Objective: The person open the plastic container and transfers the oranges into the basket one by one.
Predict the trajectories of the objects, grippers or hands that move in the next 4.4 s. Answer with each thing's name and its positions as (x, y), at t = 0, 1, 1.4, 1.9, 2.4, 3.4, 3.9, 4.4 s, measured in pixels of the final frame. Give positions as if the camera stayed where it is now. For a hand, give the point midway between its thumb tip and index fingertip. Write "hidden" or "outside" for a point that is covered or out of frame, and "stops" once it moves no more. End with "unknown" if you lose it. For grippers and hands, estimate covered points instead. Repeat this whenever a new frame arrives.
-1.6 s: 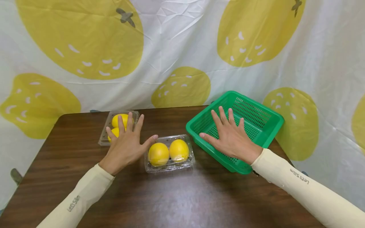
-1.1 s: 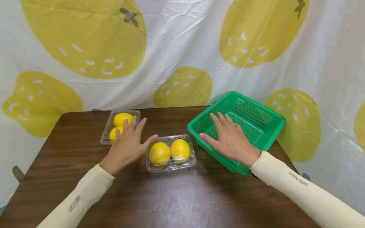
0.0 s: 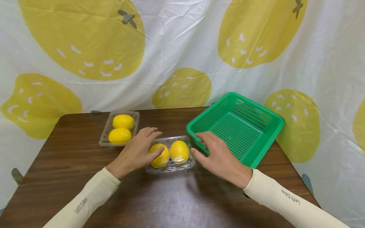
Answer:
left hand: (165, 139) (175, 146) (179, 149) (184, 152) (188, 155) (191, 155) stops
right hand: (194, 140) (190, 152) (191, 152) (192, 156) (192, 156) (192, 156) (191, 160) (192, 160)

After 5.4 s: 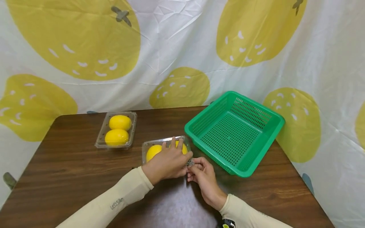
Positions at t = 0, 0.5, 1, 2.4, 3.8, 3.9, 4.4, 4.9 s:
left hand: (190, 158) (190, 156) (190, 156) (166, 159) (157, 160) stops
right hand: (191, 161) (190, 162) (190, 162) (190, 162) (191, 161) (190, 162) (184, 166) (174, 168)

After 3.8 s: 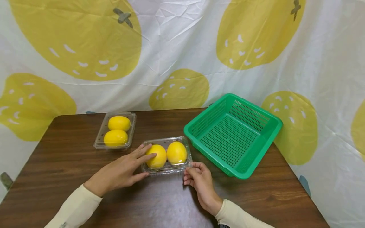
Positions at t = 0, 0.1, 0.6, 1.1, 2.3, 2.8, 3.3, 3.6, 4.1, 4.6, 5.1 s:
right hand: (190, 163) (189, 163) (183, 167) (173, 169) (155, 172) (154, 171) (156, 170) (155, 169) (158, 171) stops

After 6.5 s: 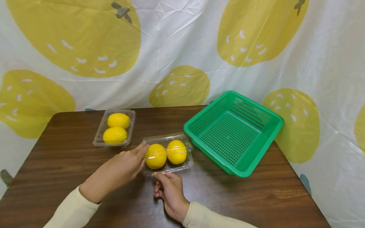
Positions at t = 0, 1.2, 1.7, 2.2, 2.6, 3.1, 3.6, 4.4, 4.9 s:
clear plastic clamshell container: (167, 154) (160, 151) (159, 148) (159, 145) (159, 146) stops
left hand: (152, 150) (138, 126) (138, 123) (141, 129) (143, 138) (142, 144) (143, 151) (147, 159) (147, 159)
right hand: (156, 172) (153, 178) stops

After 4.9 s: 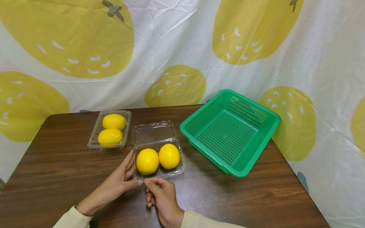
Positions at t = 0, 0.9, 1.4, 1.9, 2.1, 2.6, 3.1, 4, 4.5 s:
yellow orange: (147, 161) (147, 161) (147, 161) (147, 161) (147, 161) (147, 161) (146, 158) (164, 163) (180, 158)
right hand: (148, 178) (153, 174) (154, 158) (152, 157) (151, 158) (150, 158) (150, 154) (166, 161) (181, 156)

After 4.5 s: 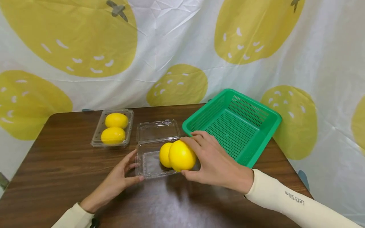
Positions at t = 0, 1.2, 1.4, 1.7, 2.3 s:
yellow orange: (182, 156) (205, 130) stops
right hand: (183, 154) (206, 127) stops

